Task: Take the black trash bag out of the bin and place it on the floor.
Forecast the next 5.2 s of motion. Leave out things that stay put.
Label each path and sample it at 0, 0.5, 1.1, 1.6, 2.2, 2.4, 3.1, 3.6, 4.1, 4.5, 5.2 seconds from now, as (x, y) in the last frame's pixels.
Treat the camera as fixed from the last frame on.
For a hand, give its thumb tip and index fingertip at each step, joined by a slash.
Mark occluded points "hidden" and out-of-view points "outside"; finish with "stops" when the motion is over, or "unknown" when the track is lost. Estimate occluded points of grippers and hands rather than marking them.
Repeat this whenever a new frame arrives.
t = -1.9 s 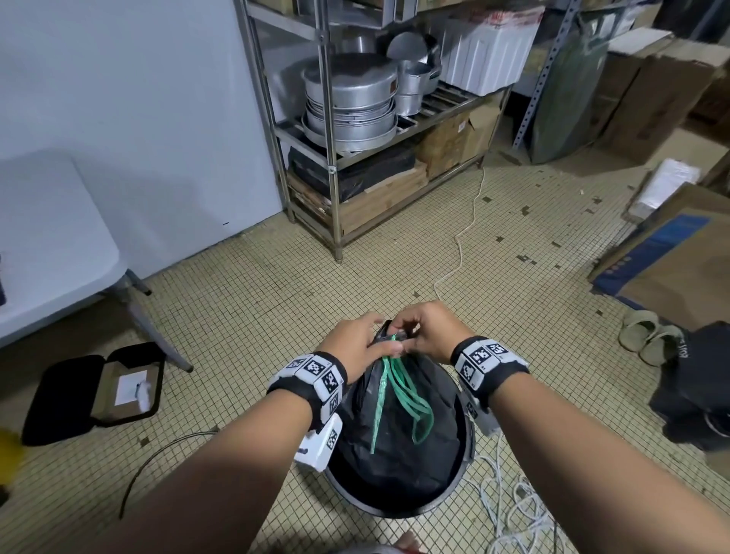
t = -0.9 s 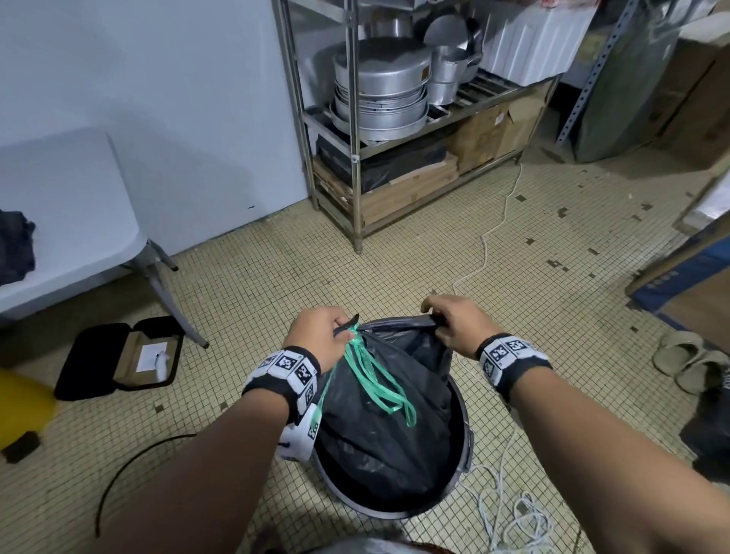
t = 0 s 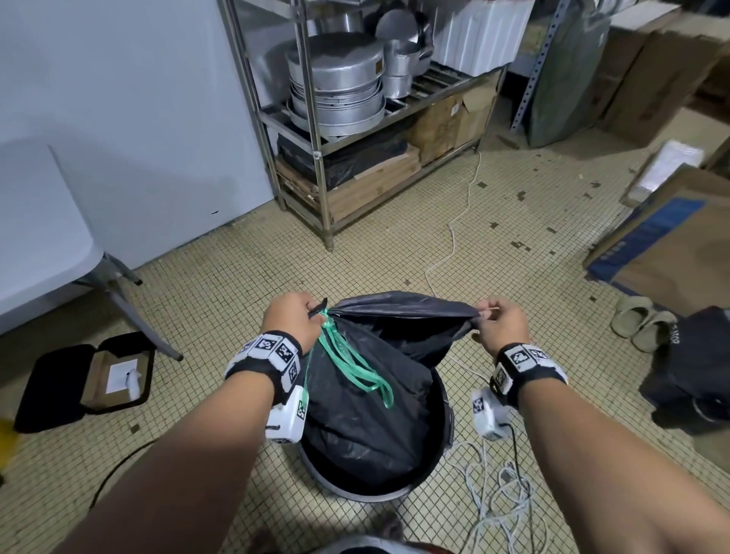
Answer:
filled black trash bag with green tie: (374, 386) (369, 390) (373, 395) (368, 396) (371, 391) (364, 398) (370, 409) (385, 428) (388, 436) (394, 439) (388, 422)
left hand: (322, 314)/(314, 321) (301, 324)/(292, 330) (300, 323)/(293, 328) (290, 328)/(286, 330) (311, 318)/(300, 323) (310, 321)/(299, 330) (319, 321)/(309, 333) (372, 320)/(362, 335) (371, 343)/(346, 323) (372, 358)/(365, 323) (422, 387)/(372, 330)
right hand: (485, 320)/(478, 310) (491, 344)/(476, 322) (532, 351)/(530, 344) (564, 375)/(562, 352) (424, 366)/(423, 316) (397, 338)/(375, 302) (385, 329)/(387, 329) (383, 370)/(383, 376) (407, 407)/(403, 389) (409, 410)/(390, 381) (433, 336)/(422, 333)

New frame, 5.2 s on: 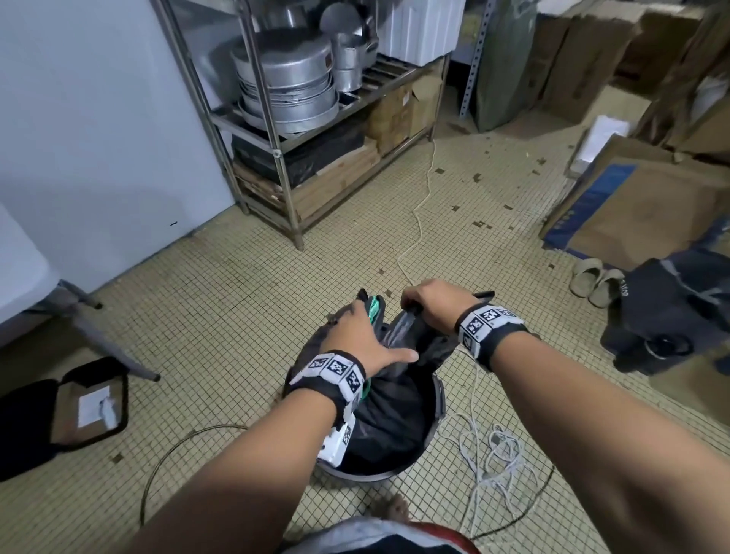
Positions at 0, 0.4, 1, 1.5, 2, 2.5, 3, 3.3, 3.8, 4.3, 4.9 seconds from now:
filled black trash bag with green tie: (388, 394) (391, 382) (390, 378) (348, 390) (316, 389) (344, 383) (346, 376) (344, 380) (357, 381) (367, 371) (363, 370)
left hand: (416, 354)/(361, 310) (365, 339)/(389, 328) (365, 300)/(376, 299) (359, 319)/(375, 319) (341, 360)/(360, 345) (363, 324)/(363, 315) (367, 324)/(361, 314) (349, 373)/(365, 351) (366, 364)/(364, 349) (364, 377)/(370, 359) (363, 364)/(362, 354)
right hand: (419, 308)/(408, 307) (405, 285)/(401, 286) (408, 314)/(399, 317) (378, 352)/(382, 322) (364, 372)/(361, 361) (404, 367)/(421, 358) (365, 379)/(376, 358) (371, 384)/(374, 381) (365, 385)/(404, 364) (374, 396)/(374, 387) (354, 406)/(381, 373)

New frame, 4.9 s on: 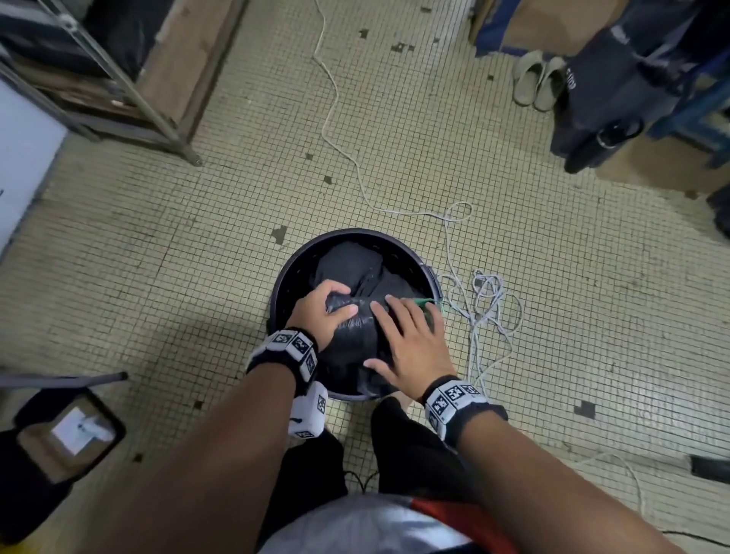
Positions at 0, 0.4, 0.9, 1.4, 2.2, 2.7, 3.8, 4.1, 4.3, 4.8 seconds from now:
filled black trash bag with green tie: (358, 314) (359, 307) (356, 299) (345, 294) (344, 293) (324, 313) outside outside outside outside
left hand: (355, 307)/(348, 294) (345, 304)/(344, 302) (358, 329)/(353, 302) (345, 315)/(334, 317) (339, 278)/(330, 282) (316, 208)/(309, 209) unknown
right hand: (366, 359)/(379, 308) (374, 335)/(374, 310) (370, 321)/(371, 313) (365, 319)/(373, 315) (360, 277)/(370, 277) (344, 207)/(362, 211) unknown

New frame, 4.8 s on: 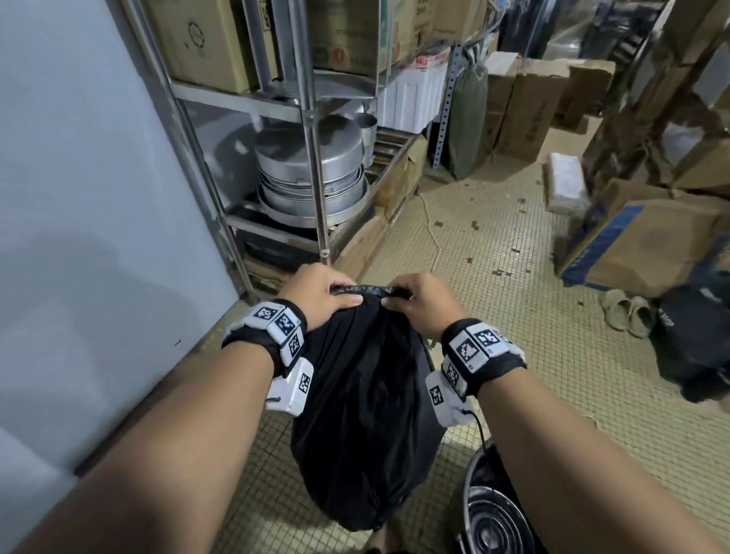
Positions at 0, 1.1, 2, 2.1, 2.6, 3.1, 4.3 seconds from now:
filled black trash bag with green tie: (365, 406) (395, 316) (391, 304) (393, 305) (394, 314) (398, 320) (392, 310)
left hand: (360, 299)/(356, 298) (394, 216)/(394, 215) (404, 227)/(403, 229) (405, 227)/(404, 229) (405, 229)/(401, 231) (407, 254)/(408, 252) (384, 267)/(385, 265)
right hand: (385, 301)/(390, 305) (408, 215)/(407, 216) (420, 222)/(418, 227) (420, 223)/(422, 223) (413, 253)/(416, 237) (417, 258)/(418, 250) (404, 267)/(407, 270)

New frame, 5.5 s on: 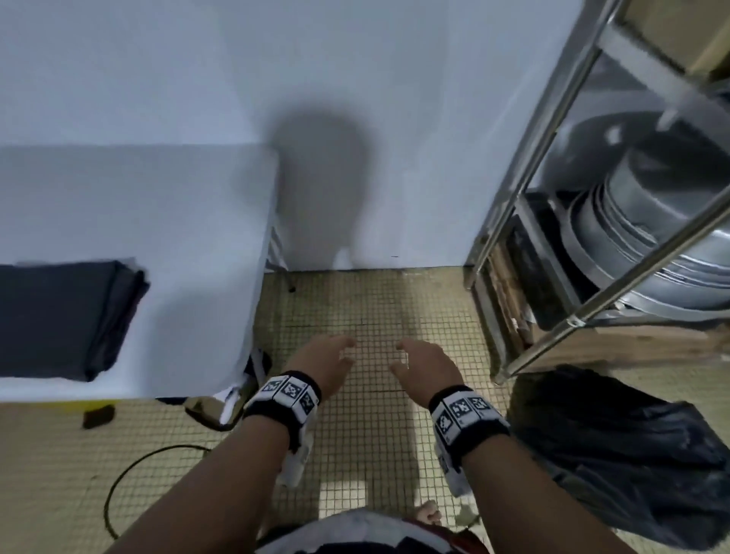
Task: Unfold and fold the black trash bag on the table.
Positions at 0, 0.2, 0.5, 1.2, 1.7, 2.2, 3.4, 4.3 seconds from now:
flat folded black trash bag: (66, 320) (66, 320) (66, 320) (69, 322) (90, 312) (125, 290) (66, 250) (21, 259)
left hand: (354, 355)/(356, 340) (260, 358)/(264, 344) (140, 372)/(145, 356) (55, 334)/(29, 315) (73, 333)/(60, 303) (84, 318)/(98, 283) (14, 220)/(17, 227) outside
right hand: (391, 359)/(398, 344) (301, 360)/(309, 341) (184, 364)/(196, 346) (91, 311)/(105, 291) (98, 285)/(117, 261) (131, 288)/(153, 281) outside/(14, 238) outside

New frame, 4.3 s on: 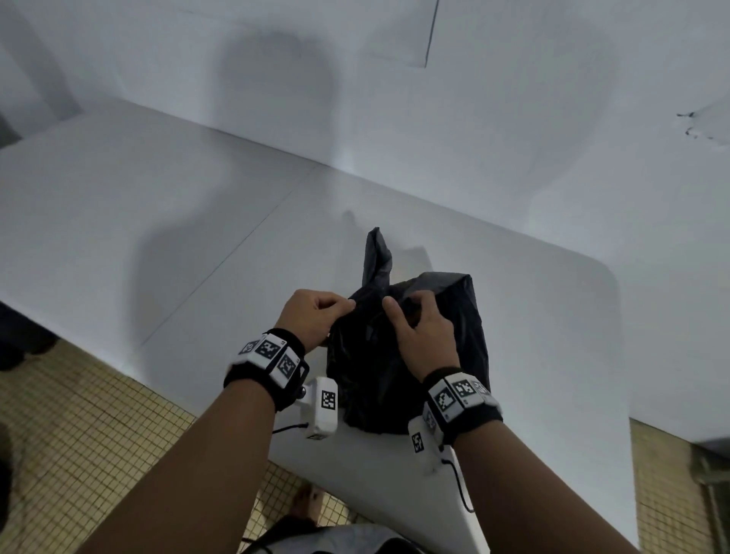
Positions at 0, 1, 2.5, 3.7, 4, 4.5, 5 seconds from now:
flat folded black trash bag: (401, 343) (361, 347) (400, 330) (479, 338) (474, 343) (434, 321) (391, 317)
left hand: (352, 303)/(356, 311) (256, 344)/(256, 352) (364, 378)/(365, 340) (457, 359)/(455, 349) (410, 311)/(404, 321) (328, 304)/(324, 323) (281, 340)/(279, 360)
right hand: (386, 300)/(404, 304) (319, 359)/(356, 337) (416, 400)/(440, 370) (497, 380)/(499, 373) (453, 408)/(473, 401) (415, 381)/(423, 371) (355, 361)/(379, 345)

